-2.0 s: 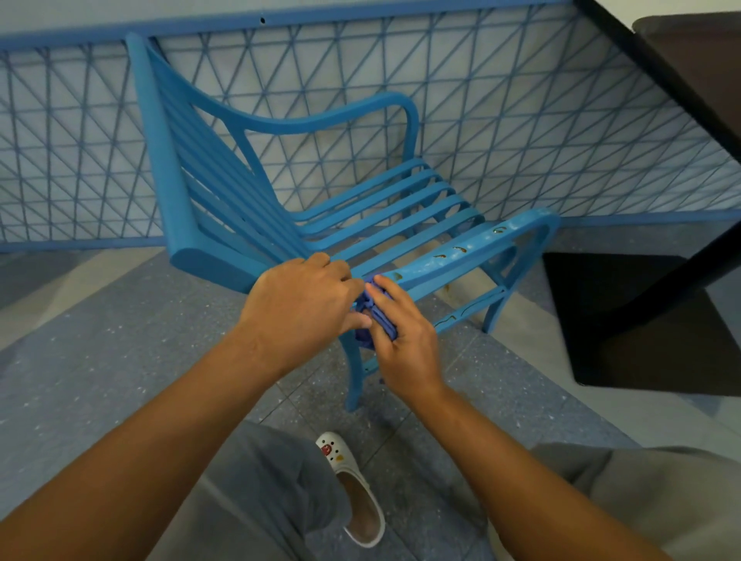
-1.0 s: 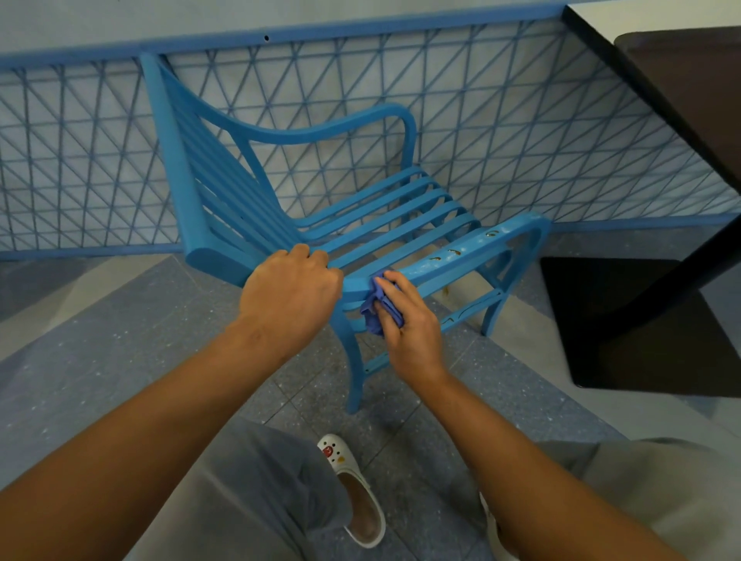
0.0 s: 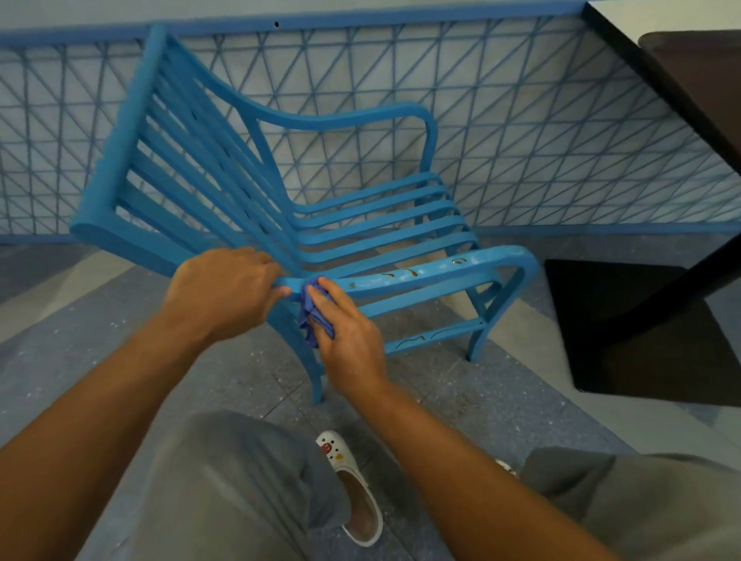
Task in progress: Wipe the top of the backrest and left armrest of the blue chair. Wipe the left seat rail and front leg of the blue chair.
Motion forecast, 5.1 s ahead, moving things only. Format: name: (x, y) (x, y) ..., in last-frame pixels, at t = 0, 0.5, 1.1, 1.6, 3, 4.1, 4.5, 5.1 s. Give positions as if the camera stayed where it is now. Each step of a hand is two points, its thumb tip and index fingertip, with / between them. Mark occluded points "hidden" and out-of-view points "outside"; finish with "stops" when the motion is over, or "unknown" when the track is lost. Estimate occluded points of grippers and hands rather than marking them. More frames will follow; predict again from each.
blue slatted metal chair: (330, 231) (314, 233) (313, 233) (322, 234) (385, 215) (388, 220) (386, 220) (362, 223)
purple-blue cleaning cloth: (313, 311) (326, 314) (329, 317) (375, 324) (552, 278) (535, 296) (531, 269) (491, 261)
left hand: (292, 282)/(273, 277) (307, 290)/(293, 276) (307, 288)/(297, 277) (326, 290)/(317, 281) (482, 276)/(474, 243) (485, 267)/(483, 250) (479, 272)/(479, 250) (427, 288)/(419, 254)
right hand: (315, 315)/(311, 285) (324, 318)/(325, 285) (328, 318)/(323, 289) (370, 320)/(362, 302) (559, 253)/(542, 233) (531, 260)/(524, 266) (520, 247)/(514, 254) (477, 255)/(475, 254)

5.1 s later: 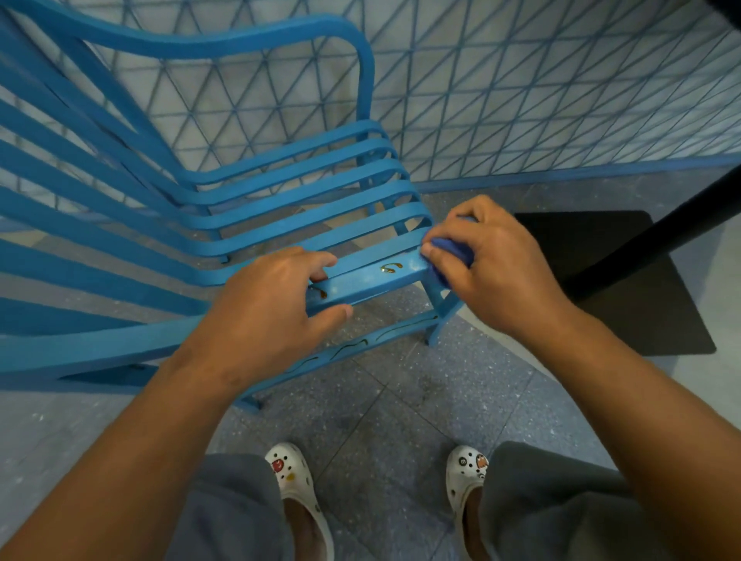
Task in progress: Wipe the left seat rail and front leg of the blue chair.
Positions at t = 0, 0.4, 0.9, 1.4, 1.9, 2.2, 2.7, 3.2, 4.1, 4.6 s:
blue slatted metal chair: (241, 214) (220, 216) (212, 219) (209, 221) (205, 221) (205, 220) (208, 220) (207, 223) (178, 229) (180, 228)
purple-blue cleaning cloth: (449, 254) (449, 238) (457, 237) (443, 251) (432, 268) (422, 276) (384, 287) (378, 290) (341, 308) (332, 304)
left hand: (357, 307)/(343, 252) (337, 311)/(324, 261) (326, 322)/(318, 277) (299, 325)/(299, 270) (290, 333)/(287, 296) (288, 326)/(287, 297) (288, 343)/(291, 295) (286, 337)/(290, 289) (241, 333)/(242, 303) (244, 330)/(241, 303)
right hand: (428, 247)/(426, 243) (419, 246)/(441, 208) (438, 240)/(443, 204) (433, 253)/(425, 223) (423, 261)/(414, 244) (412, 268)/(404, 252) (390, 305)/(370, 274) (380, 302)/(360, 269) (331, 323)/(315, 283) (321, 311)/(319, 281)

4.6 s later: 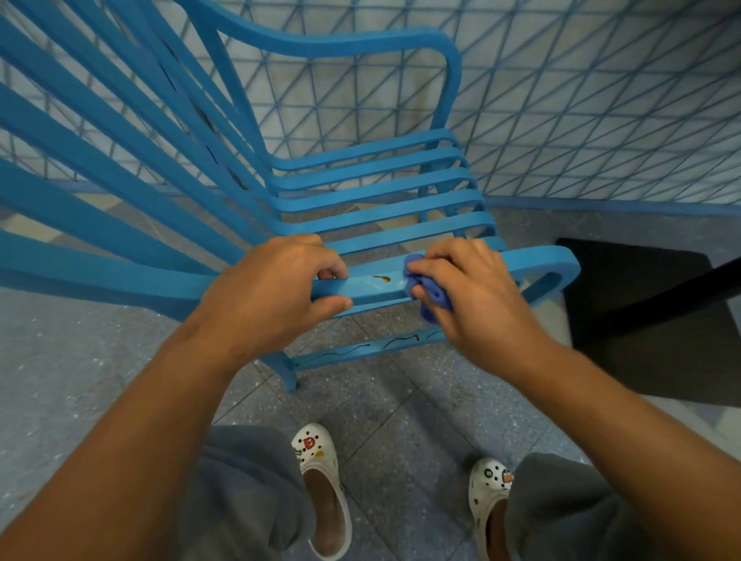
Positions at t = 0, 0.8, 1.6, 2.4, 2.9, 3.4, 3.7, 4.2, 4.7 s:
blue slatted metal chair: (315, 201) (310, 201) (305, 203) (300, 211) (292, 223) (290, 220) (284, 221) (296, 219) (308, 212)
purple-blue cleaning cloth: (427, 288) (435, 292) (360, 293) (363, 293) (483, 280) (321, 314) (402, 309) (338, 310) (333, 308)
left hand: (355, 298)/(349, 275) (354, 299)/(348, 274) (318, 303)/(316, 270) (307, 301)/(307, 273) (281, 295)/(261, 270) (252, 297)/(255, 259) (249, 299)/(256, 267) (249, 298)/(254, 265) (258, 299)/(258, 248)
right hand: (418, 293)/(416, 267) (437, 299)/(422, 275) (363, 310)/(354, 279) (358, 300)/(366, 271) (479, 275)/(473, 275) (316, 323)/(306, 289) (408, 319)/(395, 296) (341, 302)/(334, 278) (333, 303)/(325, 285)

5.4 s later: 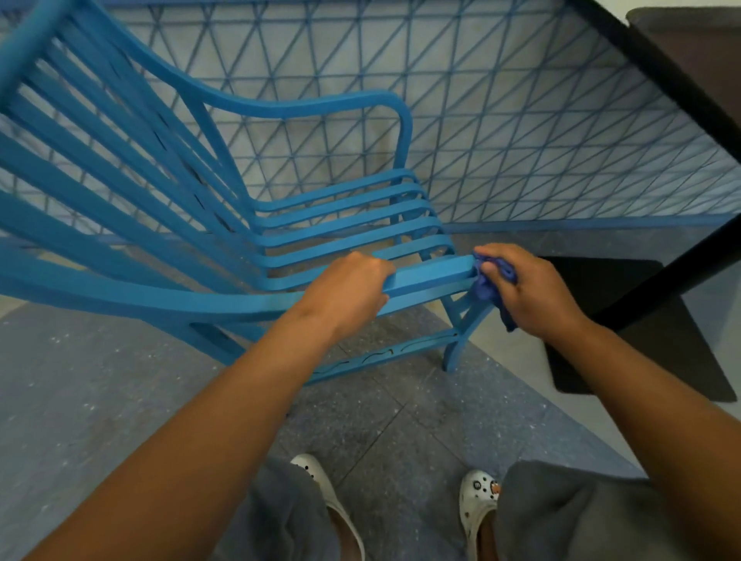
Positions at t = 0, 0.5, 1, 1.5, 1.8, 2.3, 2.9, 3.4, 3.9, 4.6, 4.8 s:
blue slatted metal chair: (295, 235) (308, 235) (309, 237) (311, 241) (307, 242) (304, 246) (306, 242) stops
purple-blue cleaning cloth: (493, 283) (445, 293) (491, 280) (491, 277) (503, 281) (510, 328) (458, 383) (443, 344) (438, 348) stops
left hand: (384, 291)/(386, 280) (411, 290)/(411, 273) (402, 292)/(396, 266) (404, 291)/(395, 263) (402, 292)/(395, 268) (380, 343)/(384, 327) (392, 367)/(396, 352) (399, 380)/(400, 339) (393, 384)/(394, 346) (393, 379)/(396, 348) (392, 380)/(395, 352)
right hand: (485, 267)/(477, 252) (432, 290)/(426, 271) (484, 276)/(479, 253) (480, 278)/(479, 251) (495, 279)/(498, 252) (500, 295)/(503, 298) (463, 388)/(465, 377) (453, 352)/(451, 321) (445, 358)/(444, 329) (443, 364)/(447, 332) (443, 353)/(445, 326)

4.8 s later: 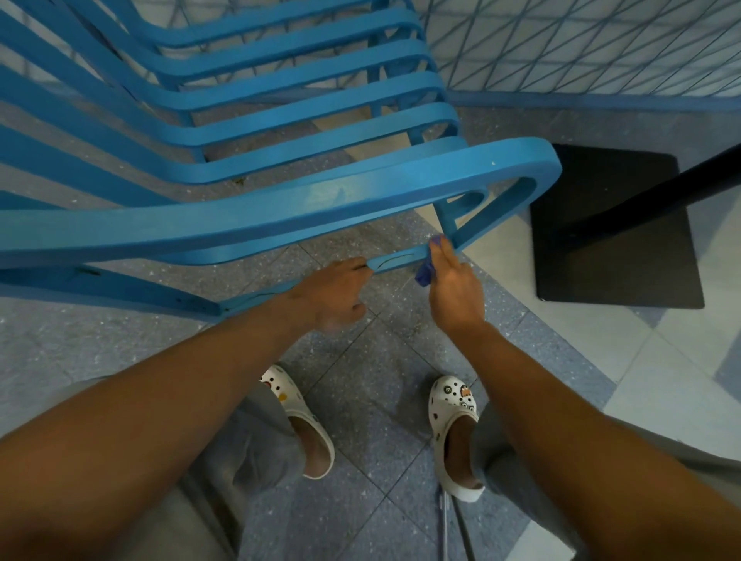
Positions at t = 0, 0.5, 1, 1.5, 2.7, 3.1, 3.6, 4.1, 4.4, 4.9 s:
blue slatted metal chair: (243, 98) (231, 98) (220, 99) (216, 98) (215, 101) (217, 104) (219, 105) (221, 104) stops
purple-blue cleaning cloth: (427, 266) (417, 268) (422, 261) (403, 267) (385, 275) (399, 266) (393, 271) (352, 288) (369, 275) (384, 272)
left hand: (367, 303)/(372, 267) (357, 305)/(357, 266) (336, 310)/(335, 268) (333, 314)/(330, 271) (298, 287)/(305, 271) (298, 288)/(307, 272) (298, 289)/(303, 272) (297, 293)/(298, 277) (292, 293)/(294, 278) (286, 294)/(290, 279)
right hand: (431, 269)/(437, 236) (418, 259)/(413, 245) (428, 255)/(427, 253) (409, 258)/(405, 260) (396, 276)/(388, 260) (404, 268)/(400, 256) (395, 268)/(388, 259) (354, 279)/(354, 290) (374, 266)/(369, 268) (390, 255)/(383, 274)

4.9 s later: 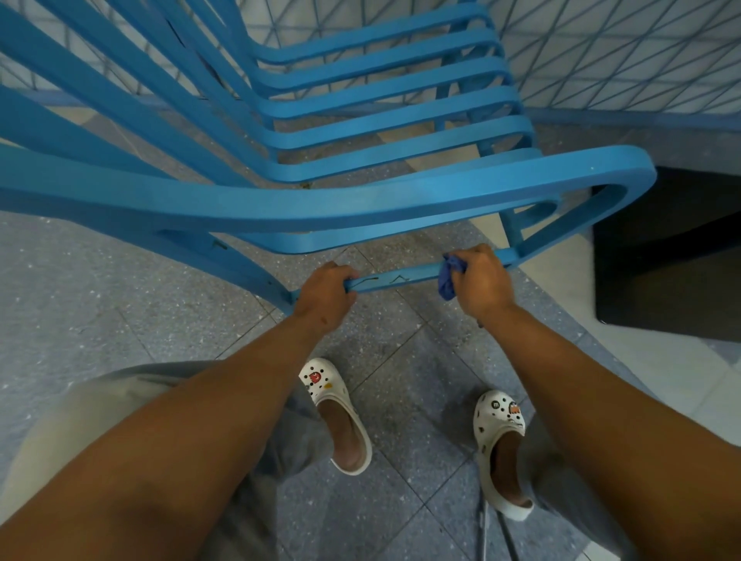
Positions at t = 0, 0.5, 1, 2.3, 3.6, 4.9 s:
blue slatted metal chair: (318, 109) (314, 106) (315, 106) (311, 110) (316, 111) (299, 112)
purple-blue cleaning cloth: (449, 275) (448, 274) (391, 279) (450, 274) (472, 263) (435, 296)
left hand: (353, 289)/(357, 276) (352, 289)/(354, 276) (348, 289)/(353, 278) (349, 289)/(354, 275) (350, 290)/(353, 278) (335, 328)/(331, 305)
right hand: (457, 259)/(447, 278) (446, 272)/(445, 262) (393, 284)/(391, 282) (450, 254)/(466, 261) (484, 276)/(480, 265) (434, 270)/(430, 262)

